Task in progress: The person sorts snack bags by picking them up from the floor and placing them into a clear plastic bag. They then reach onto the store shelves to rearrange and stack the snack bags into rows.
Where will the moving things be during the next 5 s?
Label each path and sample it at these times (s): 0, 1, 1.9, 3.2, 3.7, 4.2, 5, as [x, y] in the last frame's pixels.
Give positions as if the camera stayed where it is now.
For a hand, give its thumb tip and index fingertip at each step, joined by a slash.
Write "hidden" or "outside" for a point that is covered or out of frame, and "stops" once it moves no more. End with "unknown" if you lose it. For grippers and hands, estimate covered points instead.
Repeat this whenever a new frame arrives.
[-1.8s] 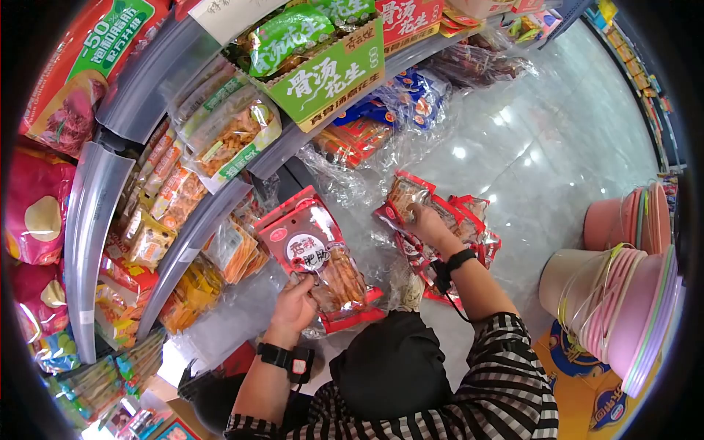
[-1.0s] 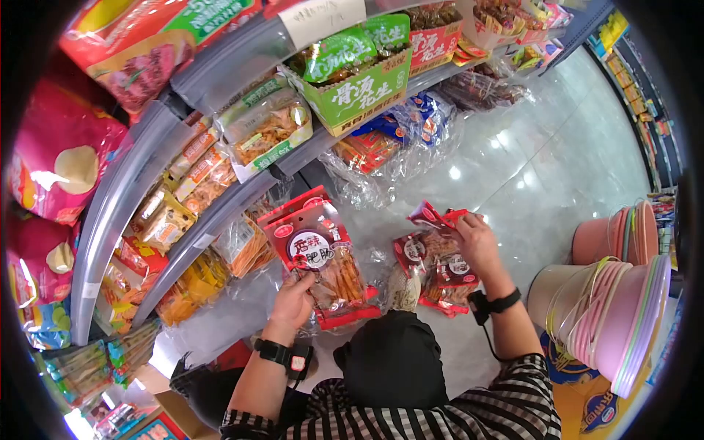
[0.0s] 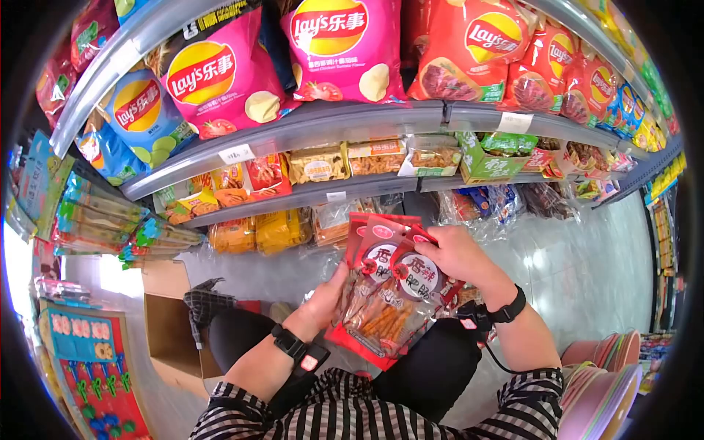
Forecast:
stack of red snack packets: [372, 277] [399, 254] [476, 242] [434, 302] [405, 271] [402, 264] [391, 270]
red snack packet: [401, 302] [412, 256] [474, 245] [429, 308] [400, 275] [397, 267] [385, 273]
clear plastic bag: hidden [331, 281] [331, 281] [360, 282] [369, 277] [389, 271] [409, 271]
left hand: [349, 266]/[366, 274] [392, 275]/[392, 251] [473, 251]/[456, 226] [393, 277]/[389, 263] [424, 298]/[429, 285] [419, 299]/[421, 289] [442, 301]/[437, 301]
right hand: [417, 247]/[426, 244] [428, 267]/[418, 248] [472, 262]/[469, 241] [443, 311]/[437, 297] [407, 285]/[402, 282] [399, 276]/[399, 269] [385, 279]/[384, 279]

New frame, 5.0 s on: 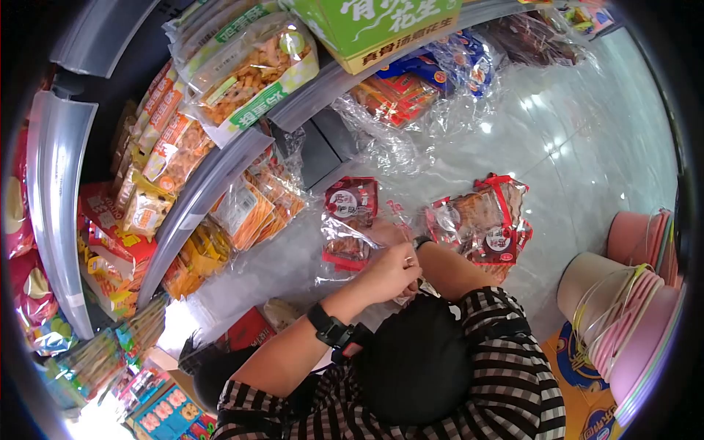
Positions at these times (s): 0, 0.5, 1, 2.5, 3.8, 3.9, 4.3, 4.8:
bunch of red snack packets: hidden [480, 213] [465, 216] [509, 204] [441, 194] [440, 202] [497, 224] [439, 266]
left hand: [422, 269]/[414, 271] [396, 270]/[390, 271] [401, 277]/[394, 278] [398, 275]/[392, 276] [442, 244]/[417, 203] [432, 246]/[412, 211] [417, 261]/[377, 209] [403, 266]/[396, 251]
right hand: [351, 233]/[353, 230] [491, 245]/[484, 242] [459, 225]/[454, 200] [493, 214]/[498, 210] [448, 236]/[448, 202] [447, 236]/[443, 208] [505, 236]/[501, 213] [444, 273]/[436, 258]

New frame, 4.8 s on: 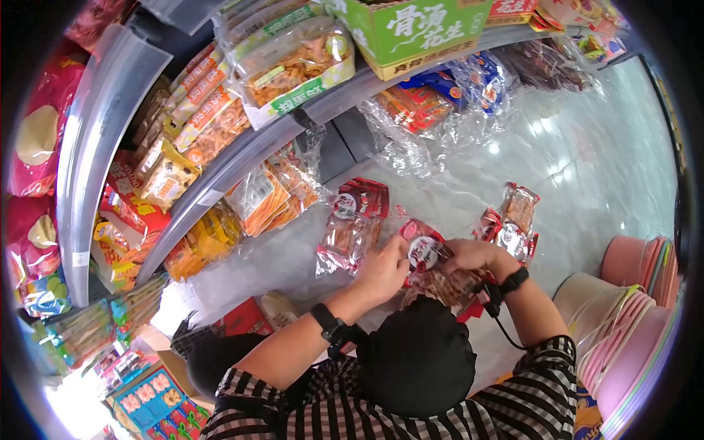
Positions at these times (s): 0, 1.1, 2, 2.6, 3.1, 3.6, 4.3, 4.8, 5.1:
clear plastic bag: [365, 233] [353, 230] [382, 232] stops
bunch of red snack packets: [440, 267] [357, 225] hidden hidden hidden hidden hidden hidden hidden
bunch of red snack packets: [514, 231] [514, 231] [507, 237] [509, 230] [536, 215] [503, 272] [497, 264] [514, 263] [512, 269]
left hand: [407, 263]/[401, 249] [405, 271]/[400, 266] [390, 278]/[385, 275] [394, 279]/[391, 277] [389, 278]/[385, 277] stops
right hand: [444, 273]/[438, 261] [347, 221]/[347, 226] [514, 250]/[515, 256] [519, 246]/[519, 247] [564, 234]/[563, 227] [532, 248]/[527, 248] [498, 281]/[513, 271] [515, 272]/[531, 269] [510, 277]/[516, 279]

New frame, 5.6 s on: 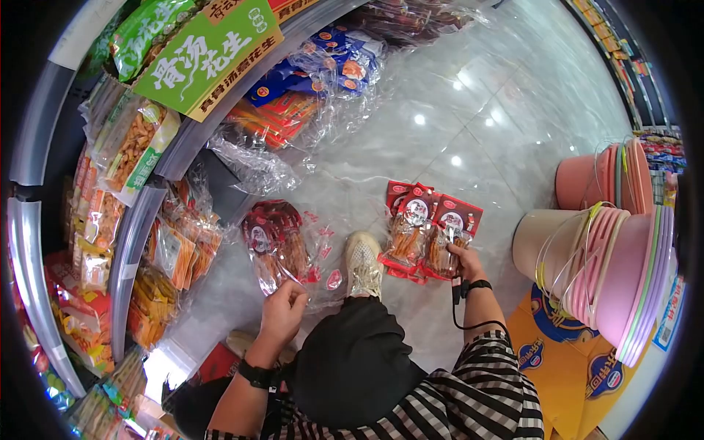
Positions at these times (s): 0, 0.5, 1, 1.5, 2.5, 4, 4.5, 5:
clear plastic bag: [288, 249] [287, 249] [285, 247] [283, 249] [260, 258] [272, 251] [282, 248] [282, 252]
bunch of red snack packets: [449, 236] [425, 225] [409, 226] [396, 226] [289, 260] [261, 245] hidden hidden
bunch of red snack packets: hidden hidden hidden hidden hidden [379, 226] [399, 223] [467, 214]
left hand: [303, 294]/[301, 297] [307, 294]/[304, 293] [305, 293]/[303, 292] [304, 292]/[301, 291] [302, 285]/[299, 281] [293, 286]/[291, 285] stops
right hand: [450, 244]/[448, 242] [427, 235]/[427, 228] [411, 231]/[417, 228] [401, 235]/[405, 229] [312, 257]/[302, 246] [353, 239]/[348, 242] [402, 228]/[417, 224] [472, 223]/[471, 220]

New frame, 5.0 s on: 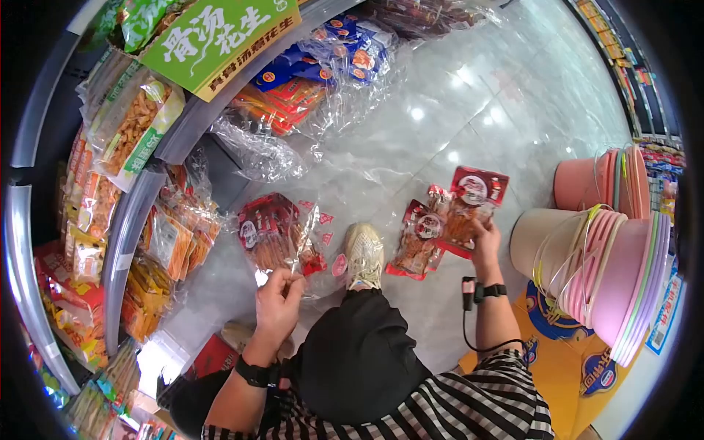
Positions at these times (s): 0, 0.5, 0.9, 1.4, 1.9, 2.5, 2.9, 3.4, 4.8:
clear plastic bag: [285, 242] [286, 240] [288, 238] [291, 240] [288, 239] [287, 239] [286, 238] [285, 238] [252, 255]
bunch of red snack packets: [470, 209] [442, 245] [416, 235] [399, 227] [425, 248] [440, 239] [442, 233] [403, 239] [271, 248]
right hand: [474, 219]/[473, 215] [449, 256]/[447, 253] [421, 246]/[430, 244] [399, 243]/[402, 235] [438, 241]/[446, 239] [440, 221]/[442, 219] [453, 242]/[454, 238] [406, 252]/[405, 247] [282, 241]/[278, 234]

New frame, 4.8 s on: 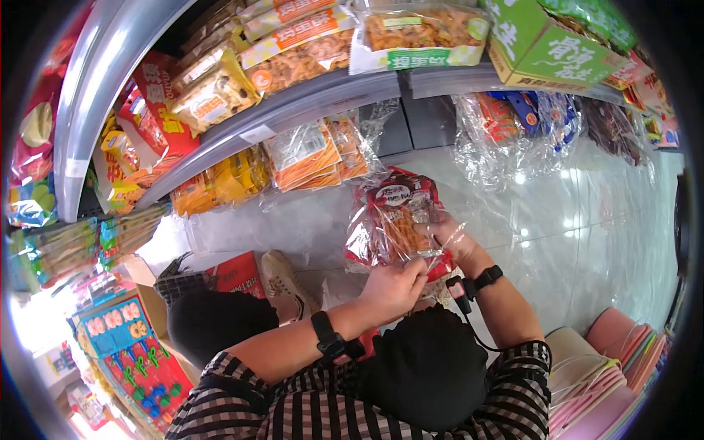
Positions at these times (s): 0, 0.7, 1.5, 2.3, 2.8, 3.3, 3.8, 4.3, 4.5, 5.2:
clear plastic bag: [396, 223] [387, 224] [399, 229] [403, 231] [390, 232] [391, 232] [397, 229] [395, 241] [398, 241] [407, 243]
bunch of red snack packets: [403, 225] [382, 217] hidden hidden hidden hidden hidden hidden hidden hidden
left hand: [424, 276]/[419, 274] [432, 277]/[426, 275] [378, 244]/[373, 212] [421, 260]/[427, 234] [392, 269]/[395, 251] [376, 240]/[338, 214] [385, 242]/[364, 229] [413, 295]/[416, 280] [380, 248]/[374, 227] [395, 251]/[370, 234]
right hand: [416, 226]/[411, 216] [381, 250]/[387, 238] [509, 274]/[512, 269] [456, 262]/[458, 259] [373, 229]/[366, 219] [379, 234]/[374, 220] [410, 223]/[410, 215] [435, 239]/[428, 237] [433, 238]/[429, 235] [438, 230]/[427, 241]

